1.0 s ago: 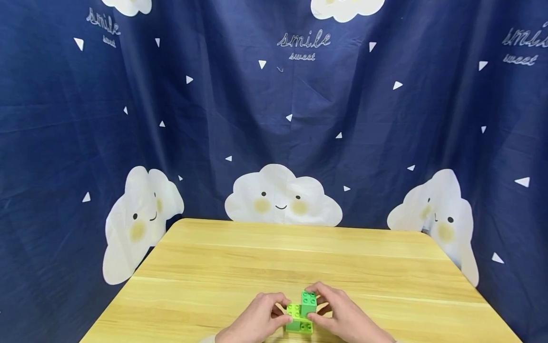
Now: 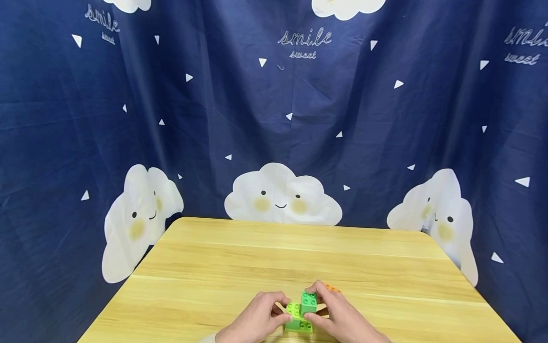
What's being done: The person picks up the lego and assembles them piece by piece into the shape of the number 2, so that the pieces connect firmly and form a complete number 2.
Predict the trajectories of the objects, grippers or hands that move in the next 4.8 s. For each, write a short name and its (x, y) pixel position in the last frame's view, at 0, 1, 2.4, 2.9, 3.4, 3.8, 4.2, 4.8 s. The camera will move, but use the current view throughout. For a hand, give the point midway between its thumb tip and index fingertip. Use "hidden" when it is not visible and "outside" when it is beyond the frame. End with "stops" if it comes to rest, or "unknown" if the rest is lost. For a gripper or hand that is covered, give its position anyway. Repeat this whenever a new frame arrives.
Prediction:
right hand: (302, 309) (304, 306) (304, 305) (303, 304) (304, 304) (304, 304) (305, 296) (321, 277)

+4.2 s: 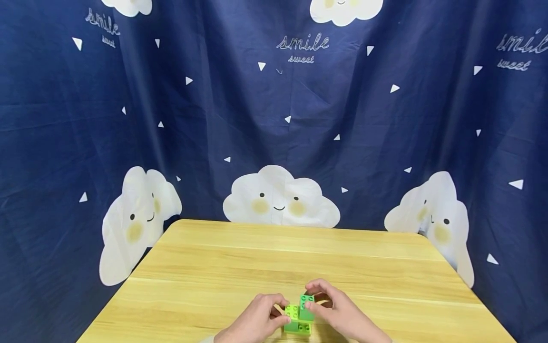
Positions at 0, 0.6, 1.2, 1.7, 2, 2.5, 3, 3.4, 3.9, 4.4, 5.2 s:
orange flat lego plate: (330, 293) (330, 293) (330, 293) (330, 293) (327, 293) (328, 294) (328, 296) (328, 295) (329, 287) (329, 278) (324, 274)
left hand: (290, 319) (290, 318) (291, 318) (290, 318) (290, 318) (290, 319) (290, 319) (291, 319) (291, 318) (291, 302) (287, 282)
right hand: (303, 297) (319, 279) (328, 284) (328, 293) (330, 299) (330, 302) (332, 303) (333, 303) (333, 294) (333, 284) (327, 279)

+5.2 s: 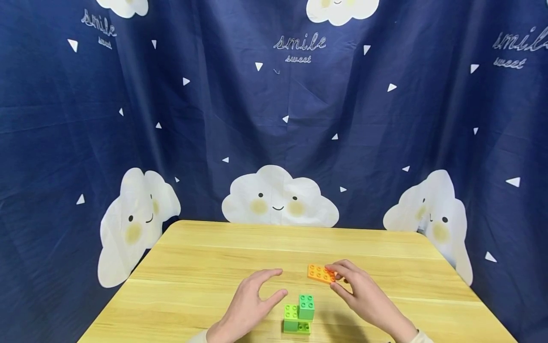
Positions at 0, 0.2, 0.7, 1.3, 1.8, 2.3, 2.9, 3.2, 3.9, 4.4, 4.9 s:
orange flat lego plate: (322, 273) (319, 275) (308, 287) (302, 294) (301, 297) (301, 298) (301, 298) (300, 299) stops
left hand: (285, 282) (286, 282) (291, 287) (291, 295) (291, 300) (290, 300) (291, 316) (291, 321) (290, 322) (293, 313) (290, 301)
right hand: (325, 278) (322, 281) (312, 292) (304, 299) stops

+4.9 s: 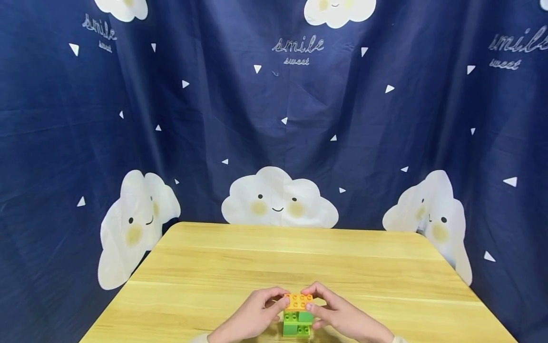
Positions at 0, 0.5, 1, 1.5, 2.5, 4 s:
right hand: (303, 302) (304, 303) (304, 305) (303, 304) (303, 303) (311, 312)

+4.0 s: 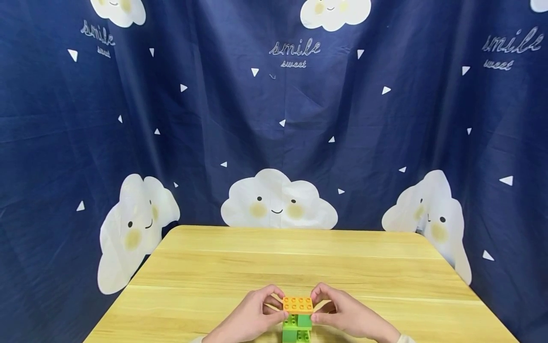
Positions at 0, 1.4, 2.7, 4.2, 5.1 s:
green square lego brick: (304, 320) (305, 305) (304, 301) stops
orange flat lego plate: (298, 305) (298, 289) stops
right hand: (310, 313) (308, 302) (307, 300) (306, 303) (307, 306)

